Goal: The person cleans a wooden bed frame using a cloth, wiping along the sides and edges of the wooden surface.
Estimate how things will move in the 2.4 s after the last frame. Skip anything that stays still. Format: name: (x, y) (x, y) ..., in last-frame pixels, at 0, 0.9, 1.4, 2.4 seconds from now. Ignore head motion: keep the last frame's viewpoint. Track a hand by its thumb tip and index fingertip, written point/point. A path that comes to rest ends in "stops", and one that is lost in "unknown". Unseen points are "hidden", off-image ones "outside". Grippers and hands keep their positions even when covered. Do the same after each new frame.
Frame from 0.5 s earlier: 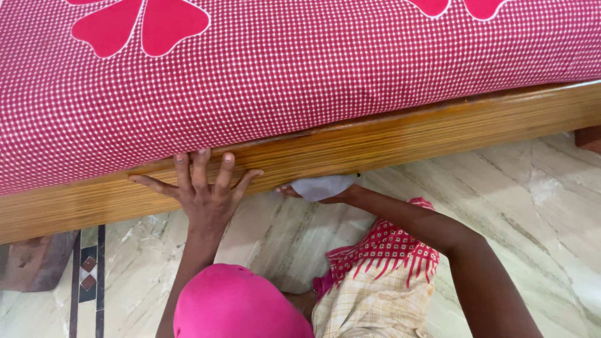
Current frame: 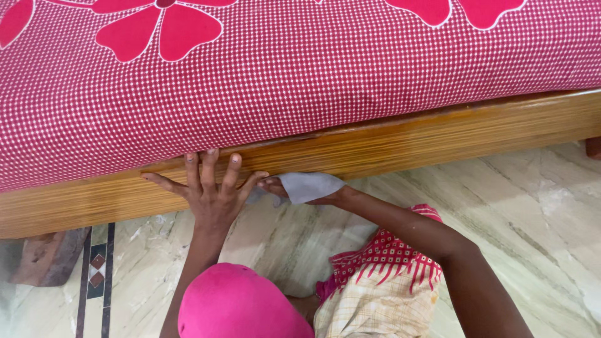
grey cleaning cloth: (306, 187) (364, 161) (302, 175) (251, 178)
left hand: (261, 177)/(236, 156) (256, 178)/(231, 157) (330, 241)/(334, 224) (301, 169)/(297, 151)
right hand: (284, 187)/(265, 182) (350, 158)/(355, 141) (288, 181)/(280, 171) (371, 138)/(371, 124)

